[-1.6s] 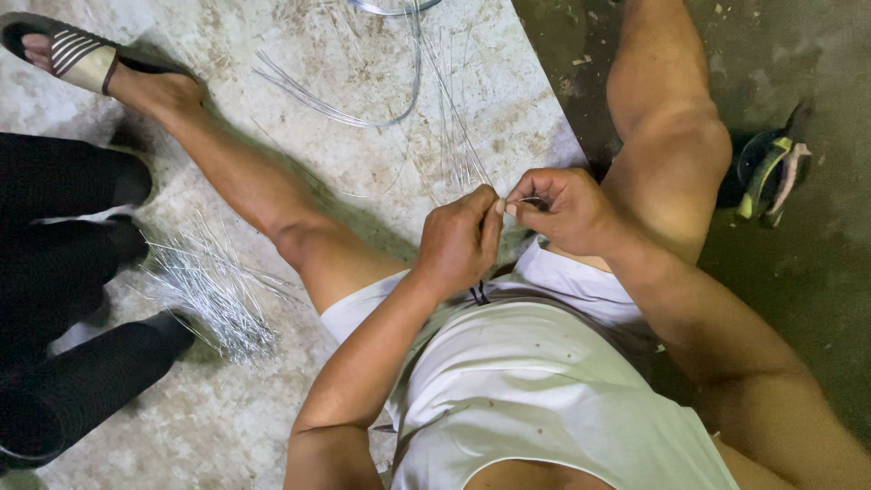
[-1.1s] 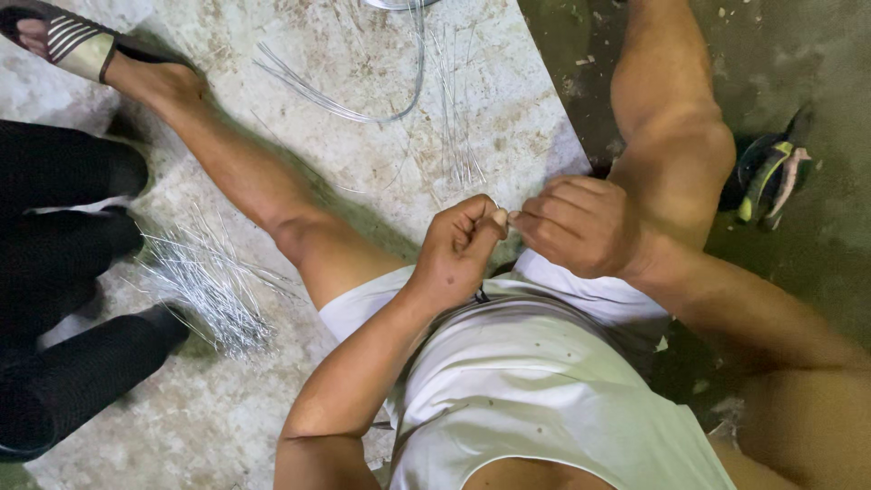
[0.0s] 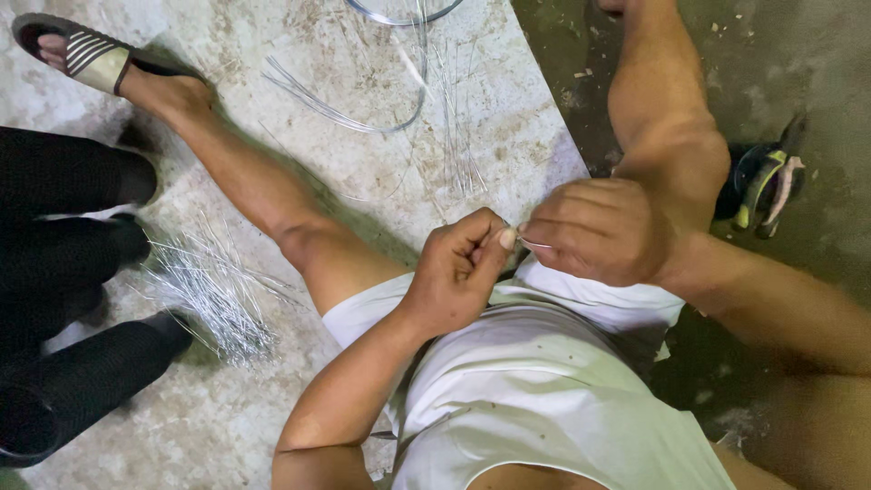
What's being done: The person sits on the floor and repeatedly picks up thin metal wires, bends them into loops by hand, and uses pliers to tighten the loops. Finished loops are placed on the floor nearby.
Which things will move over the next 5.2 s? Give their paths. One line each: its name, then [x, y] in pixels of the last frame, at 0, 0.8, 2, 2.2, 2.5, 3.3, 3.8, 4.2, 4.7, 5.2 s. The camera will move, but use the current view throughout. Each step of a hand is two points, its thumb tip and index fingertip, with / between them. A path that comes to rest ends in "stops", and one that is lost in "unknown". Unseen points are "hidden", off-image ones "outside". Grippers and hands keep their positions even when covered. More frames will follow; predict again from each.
twisted bunch of thin metal wires: [519, 237] [515, 237] [506, 195] [474, 186] [500, 201] [425, 208] [404, 166] [418, 168] [415, 158] [415, 151]
single thin metal wire: hidden hidden hidden hidden hidden hidden hidden [476, 118] [502, 89] [468, 149]
left hand: [510, 240]/[504, 258] [509, 239]/[511, 253] [507, 201]/[502, 162] [490, 200]/[489, 181] [498, 210]/[495, 205] [426, 222]/[431, 207] [415, 202]/[429, 199] [426, 207]/[439, 205] [427, 203]/[441, 196] [430, 201]/[443, 193]
right hand: [530, 248]/[531, 225] [526, 241]/[526, 233] [535, 203]/[542, 199] [534, 198]/[542, 211] [535, 192]/[561, 210] [638, 22]/[641, 51] [493, 177]/[504, 176] [501, 165]/[500, 157] [571, 154]/[569, 154] [535, 212]/[528, 213]

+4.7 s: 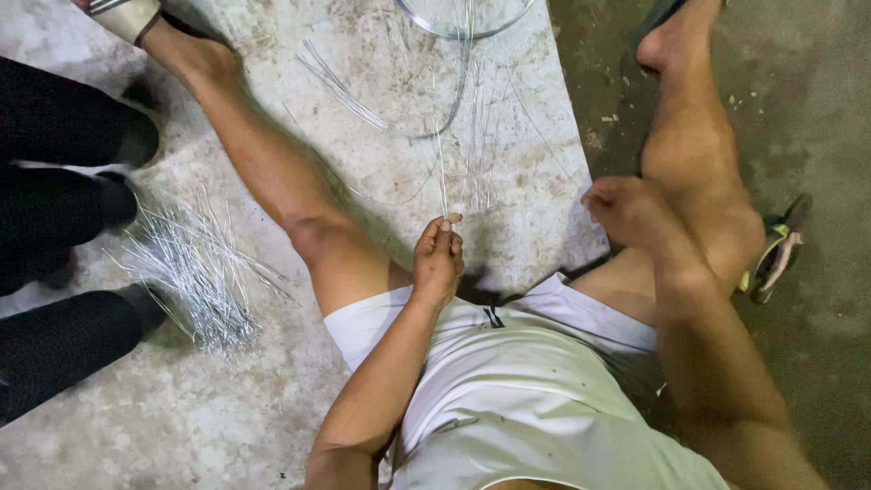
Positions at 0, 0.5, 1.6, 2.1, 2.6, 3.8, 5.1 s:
twisted bunch of thin metal wires: [442, 177] [445, 171] [478, 178] [475, 187] [479, 202] [536, 200] [550, 207]
single thin metal wire: [538, 129] [497, 179] [480, 172] [478, 181] hidden hidden hidden
left hand: [446, 223]/[460, 219] [450, 222]/[464, 216] [475, 206]/[493, 200] [472, 209]/[489, 202] [482, 229]/[495, 241] [529, 239]/[519, 215] [542, 223]/[544, 215]
right hand: [591, 204]/[588, 203] [551, 252]/[544, 251] [489, 243]/[485, 245] [489, 248]/[484, 249] [544, 197]/[532, 193] [579, 160]/[581, 167] [554, 201]/[557, 210]

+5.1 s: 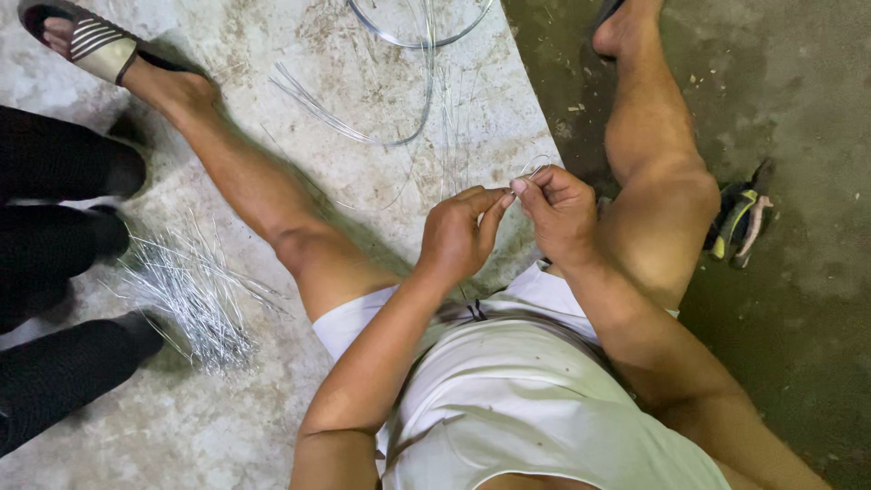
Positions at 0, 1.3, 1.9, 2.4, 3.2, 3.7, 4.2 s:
twisted bunch of thin metal wires: [513, 191] [509, 207] [505, 210] [502, 208] [497, 213] [509, 231] [506, 219]
left hand: [506, 205]/[508, 198] [498, 216]/[499, 207] [499, 217]/[497, 207] [496, 217]/[497, 212] [491, 214]/[492, 205] [501, 241]/[504, 235] [495, 223]/[499, 213]
right hand: [517, 184]/[522, 193] [540, 198]/[530, 200] [529, 204]/[532, 202] [520, 204]/[530, 203] [507, 229]/[510, 224] [515, 223]/[514, 227] [517, 238]/[518, 237]

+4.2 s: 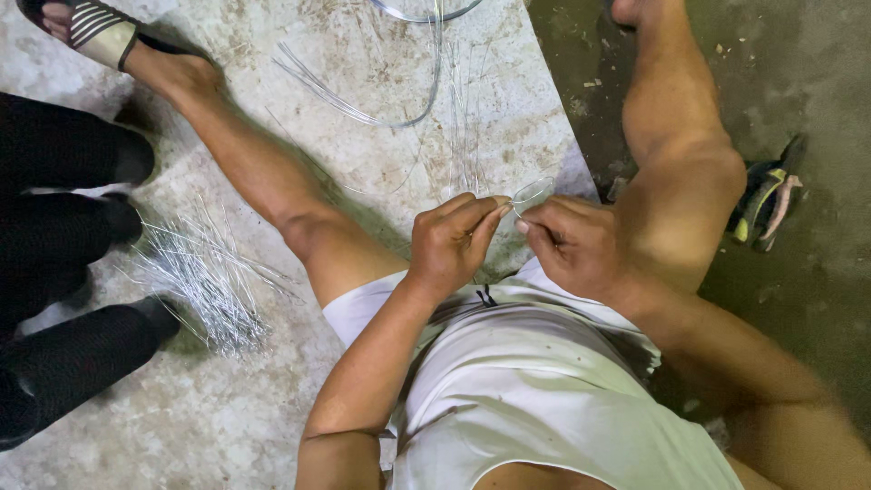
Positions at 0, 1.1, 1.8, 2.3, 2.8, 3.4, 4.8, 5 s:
twisted bunch of thin metal wires: [513, 206] [511, 212] [520, 238] [513, 225] [507, 232] [509, 245] [514, 275] [510, 277]
left hand: [502, 211]/[505, 200] [491, 221]/[500, 211] [503, 245]/[509, 235] [485, 240]/[500, 224] [499, 240]/[500, 233] [487, 260]/[500, 246] [496, 279]/[498, 279] [494, 283]/[497, 284]
right hand: [526, 225]/[527, 224] [523, 230]/[525, 231] [525, 234]/[518, 238] [525, 233]/[529, 246] [521, 242]/[518, 225] [514, 235]/[518, 248] [532, 282]/[531, 279] [529, 284]/[529, 277]

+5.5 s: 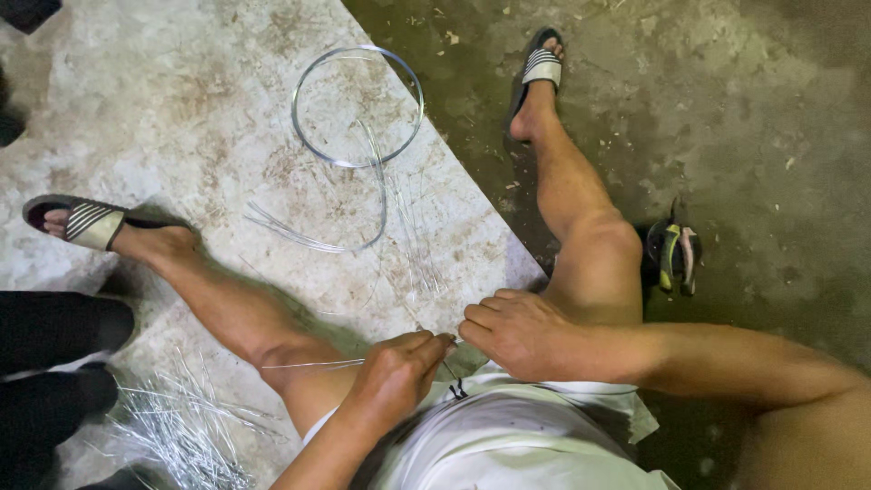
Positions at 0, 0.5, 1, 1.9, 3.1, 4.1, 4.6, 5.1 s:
twisted bunch of thin metal wires: [442, 343] [422, 268] [450, 254] [433, 224] [419, 237] [430, 235] [437, 239] [437, 238]
pliers with green and pink handles: [676, 248] [676, 248] [676, 248] [706, 222] [475, 312] stops
left hand: [444, 355]/[448, 344] [409, 316]/[398, 294] [459, 296]/[459, 282] [426, 290]/[423, 280] [409, 316]/[407, 307] [419, 309]/[423, 313] [421, 306]/[438, 311] [421, 306]/[437, 312]
right hand: [482, 351]/[474, 336] [464, 288]/[463, 286] [487, 271]/[485, 261] [701, 246]/[727, 245] [492, 338]/[488, 327] [493, 340]/[475, 329] [490, 339]/[484, 333] [490, 336]/[483, 328]

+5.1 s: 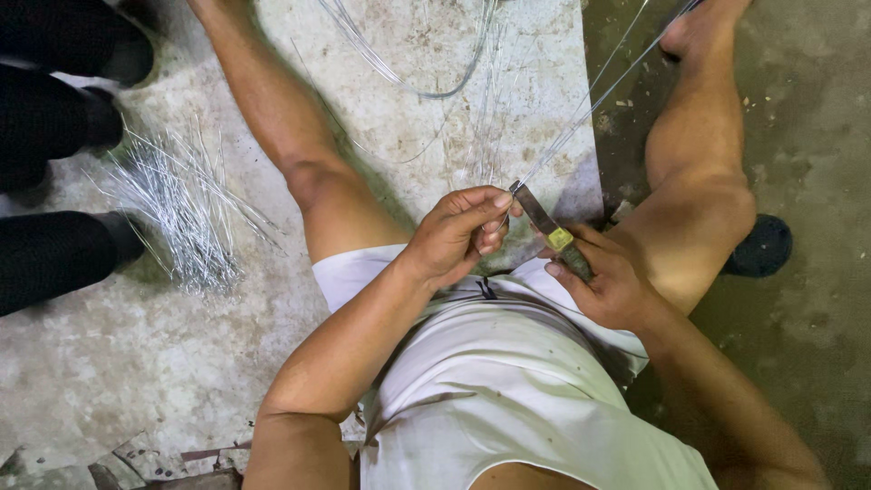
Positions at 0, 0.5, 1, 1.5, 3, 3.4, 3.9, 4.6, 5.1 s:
twisted bunch of thin metal wires: [565, 133] [570, 133] [569, 130] [564, 126] [570, 124] [578, 133] [580, 136] [576, 139] [546, 132]
pliers with green and pink handles: [558, 238] [556, 228] [550, 225] [547, 225] [554, 227] [562, 230] [565, 237] [563, 244] [716, 218]
left hand: [502, 201]/[514, 217] [507, 208]/[498, 181] [497, 199]/[498, 170] [501, 193]/[498, 182] [511, 189]/[512, 187] [517, 196]/[524, 197] [518, 198]/[525, 209] [518, 212]/[523, 216] [504, 210]/[515, 198]
right hand: [551, 268]/[546, 256] [551, 256]/[549, 246] [546, 264]/[537, 250] [543, 256]/[542, 250] [549, 255]/[546, 241] [557, 261]/[549, 244] [562, 263]/[559, 257] [558, 267]/[553, 254] [678, 249]/[680, 239]

